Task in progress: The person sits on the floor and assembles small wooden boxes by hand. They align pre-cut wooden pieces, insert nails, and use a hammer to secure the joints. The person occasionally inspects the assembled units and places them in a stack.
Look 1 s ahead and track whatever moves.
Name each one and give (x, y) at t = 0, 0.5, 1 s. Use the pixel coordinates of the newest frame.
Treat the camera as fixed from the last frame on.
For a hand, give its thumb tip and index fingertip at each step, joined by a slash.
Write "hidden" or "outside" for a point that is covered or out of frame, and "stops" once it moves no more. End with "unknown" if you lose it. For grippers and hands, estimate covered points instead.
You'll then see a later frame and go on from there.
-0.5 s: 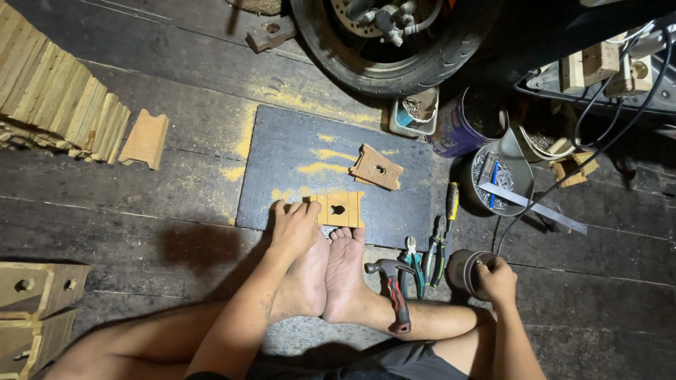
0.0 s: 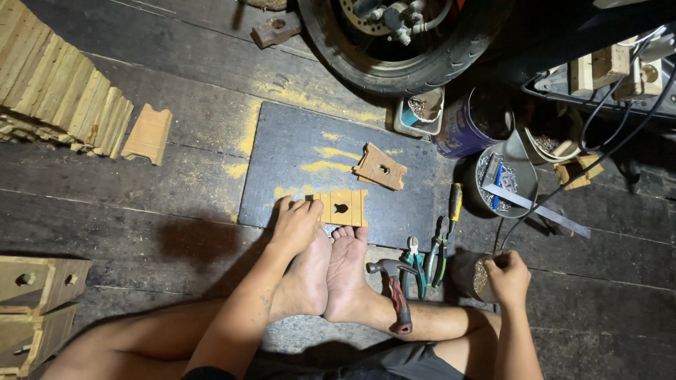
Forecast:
small metal nails: hidden (468, 250) (368, 220)
right hand: (488, 262)/(497, 257) (458, 245)/(463, 240) (358, 221)/(361, 216)

